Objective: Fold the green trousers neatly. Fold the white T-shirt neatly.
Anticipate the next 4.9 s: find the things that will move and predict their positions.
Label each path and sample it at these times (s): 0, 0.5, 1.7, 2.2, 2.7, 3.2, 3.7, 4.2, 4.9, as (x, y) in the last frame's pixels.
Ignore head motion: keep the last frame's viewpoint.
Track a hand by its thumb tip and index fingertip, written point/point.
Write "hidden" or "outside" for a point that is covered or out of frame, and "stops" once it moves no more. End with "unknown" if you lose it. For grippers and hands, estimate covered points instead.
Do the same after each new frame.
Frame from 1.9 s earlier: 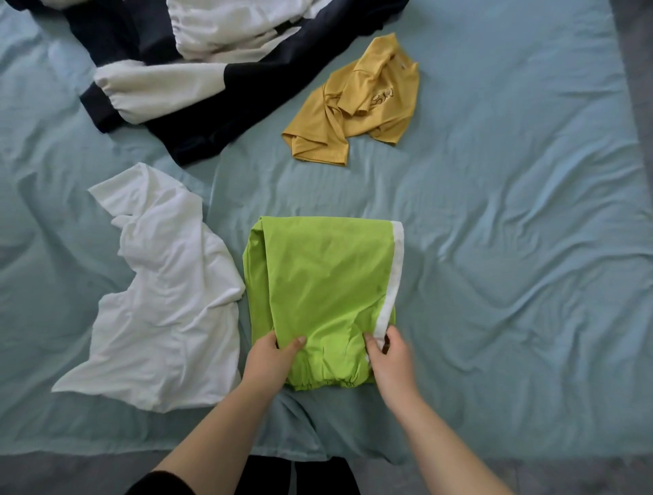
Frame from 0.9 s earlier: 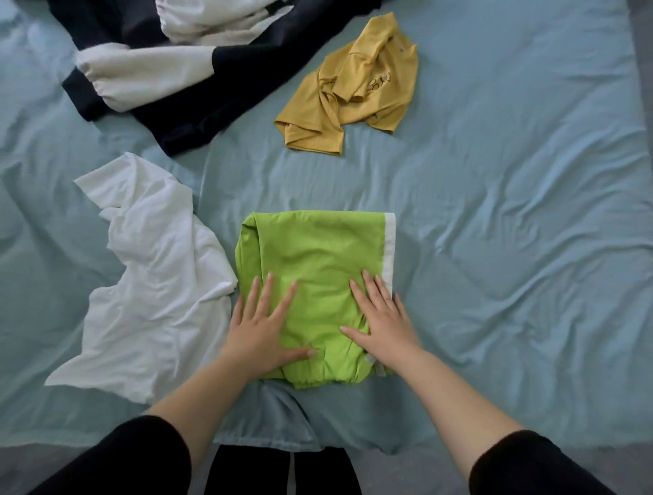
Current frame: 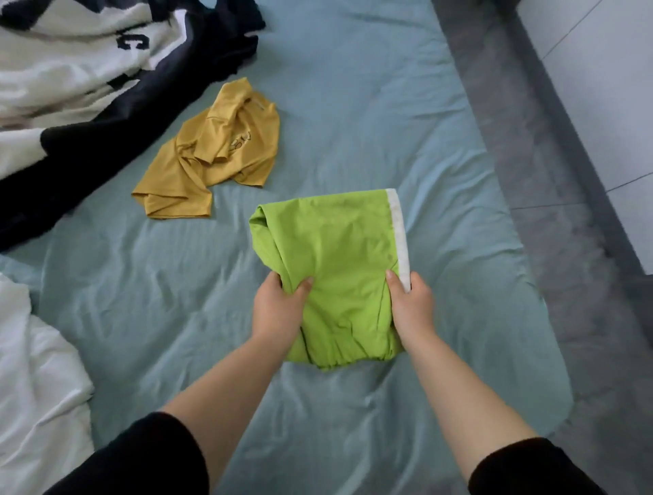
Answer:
green trousers: (335, 274) (351, 256) stops
white printed T-shirt: (36, 393) (36, 393) (138, 366) (160, 344) (94, 338) (66, 451) outside (25, 411) (46, 423)
left hand: (309, 276)/(300, 272) (354, 308)/(336, 260) outside outside outside unknown
right hand: (388, 271)/(393, 288) (354, 290)/(370, 263) (46, 385)/(53, 395) (88, 320)/(112, 303) outside unknown

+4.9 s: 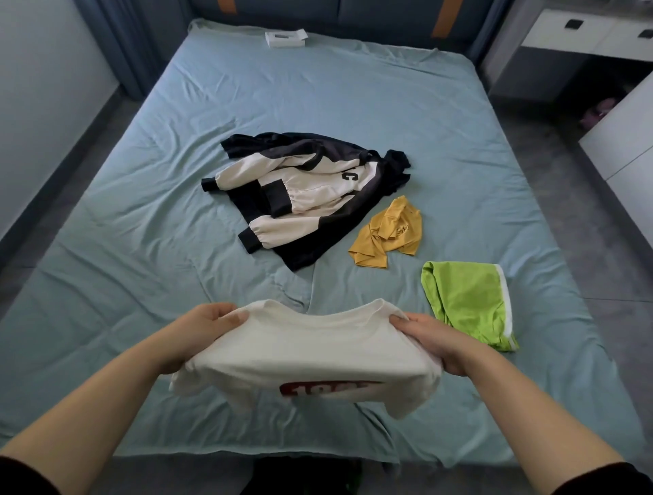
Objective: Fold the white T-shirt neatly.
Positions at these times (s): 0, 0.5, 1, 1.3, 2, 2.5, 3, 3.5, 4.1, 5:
white printed T-shirt: (316, 357) (320, 349) (318, 331) (313, 301) (315, 310) (316, 332) (316, 335) (318, 342) (317, 342) (311, 340)
left hand: (246, 309)/(245, 329) (265, 300)/(263, 309) (270, 266)/(269, 268) (264, 235)/(269, 232) (297, 376)/(297, 380) (269, 393)/(269, 402) (248, 434)/(246, 440) (258, 417)/(245, 422) (253, 376)/(262, 377) (246, 328)/(247, 329)
right hand: (389, 315)/(380, 327) (378, 299)/(381, 310) (362, 265)/(365, 273) (356, 234)/(352, 233) (340, 377)/(345, 379) (366, 393)/(370, 403) (399, 431)/(398, 435) (381, 427)/(390, 413) (304, 407)/(306, 378) (267, 355)/(274, 331)

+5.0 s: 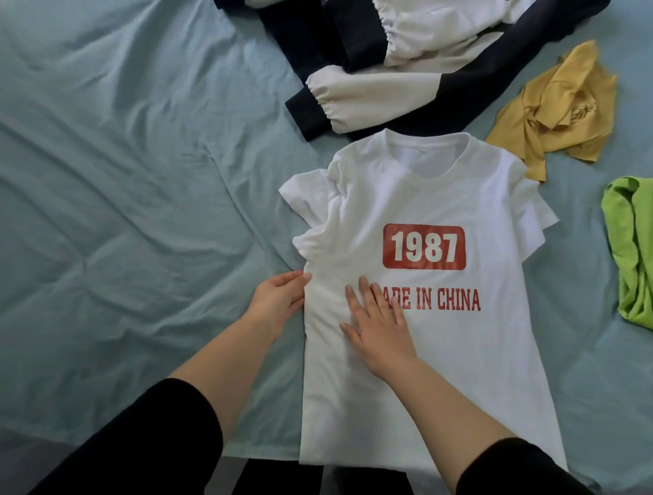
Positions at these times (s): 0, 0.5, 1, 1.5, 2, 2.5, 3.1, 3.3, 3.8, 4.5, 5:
white printed T-shirt: (420, 304) (422, 292) (418, 285) (416, 288) (413, 291) (413, 291) (421, 297) (421, 297) (420, 283) (435, 280) (450, 275)
left hand: (309, 275)/(309, 275) (283, 184)/(279, 195) (247, 180)/(252, 193) (287, 224)/(281, 241) (257, 184)/(261, 220) (248, 188)/(226, 168) (352, 277)/(344, 238) (438, 290)/(428, 248) (514, 278)/(463, 228) (521, 276)/(466, 227) (501, 157)/(500, 138)
right hand: (344, 320)/(353, 282) (343, 316)/(351, 280) (330, 238)/(339, 204) (317, 258)/(332, 224) (317, 271)/(335, 235) (264, 281)/(265, 243) (361, 316)/(352, 300) (482, 284)/(475, 278) (538, 205)/(528, 205) (554, 229)/(555, 230) (577, 201)/(578, 216)

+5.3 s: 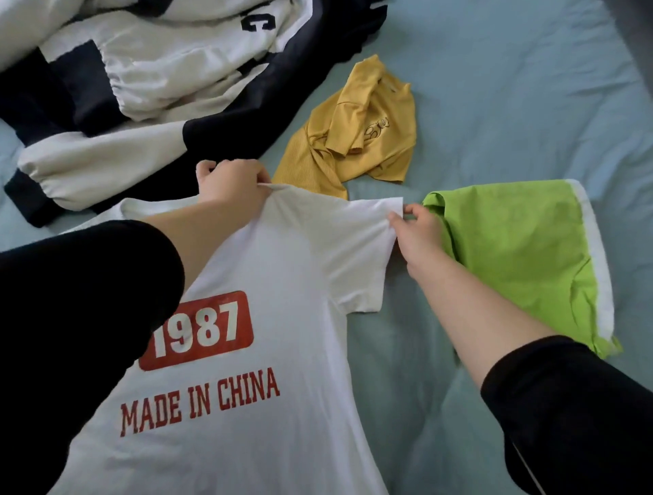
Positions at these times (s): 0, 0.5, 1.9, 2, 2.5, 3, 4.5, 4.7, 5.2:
white printed T-shirt: (209, 367) (193, 377) (185, 454) (189, 458) (193, 470) (192, 445) (181, 319) (185, 312) (185, 306)
left hand: (257, 180)/(264, 185) (277, 315)/(265, 274) outside outside outside outside (53, 255)/(62, 256) (50, 245)/(59, 245) (144, 283)/(122, 239)
right hand: (391, 213)/(394, 210) (335, 299)/(342, 259) outside outside outside outside (306, 212)/(302, 219) (306, 200)/(303, 205) (211, 270)/(209, 234)

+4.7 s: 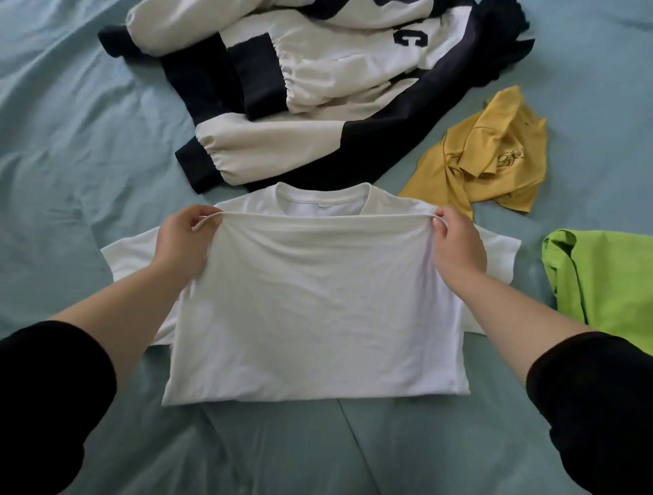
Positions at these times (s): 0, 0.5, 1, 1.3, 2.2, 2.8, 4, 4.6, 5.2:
white printed T-shirt: (318, 296) (319, 290) (319, 290) (319, 290) (317, 293) (330, 352) (344, 357) (417, 401) (416, 405)
left hand: (217, 212)/(222, 213) (288, 262)/(277, 219) (295, 360)/(298, 319) (228, 388)/(234, 343) (304, 378)/(302, 377) (274, 444)/(277, 445) (468, 368)/(464, 369) (531, 319)/(535, 311) (527, 320)/(530, 311)
right hand: (443, 215)/(433, 218) (345, 262)/(347, 228) (352, 352)/(351, 314) (449, 359)/(445, 329) (468, 372)/(475, 359) (484, 458)/(495, 456) (497, 402)/(506, 409) (500, 416)/(509, 422) (516, 414)/(518, 419)

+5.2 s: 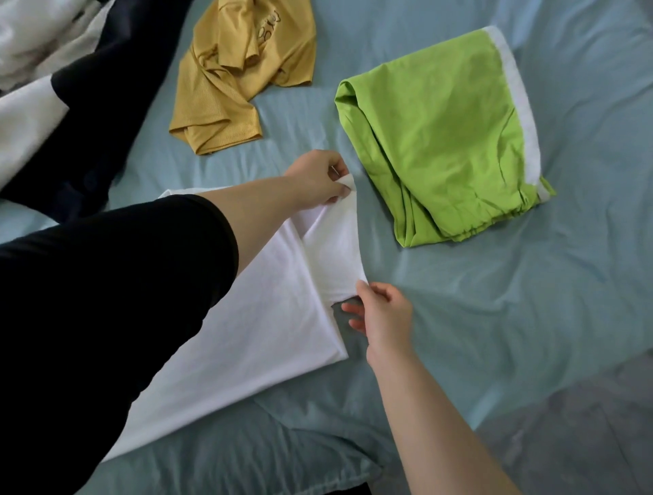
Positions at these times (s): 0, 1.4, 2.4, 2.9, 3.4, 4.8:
white printed T-shirt: (245, 322) (208, 328) (147, 328) (130, 344) (84, 377) (137, 340)
left hand: (342, 192)/(343, 182) (279, 198)/(265, 212) (198, 264)/(193, 255) (2, 393)/outside outside (53, 398)/(36, 395)
right hand: (360, 282)/(362, 285) (348, 323)/(331, 310) (255, 340)/(252, 314) (21, 380)/(29, 370) outside (4, 277)/(5, 303)

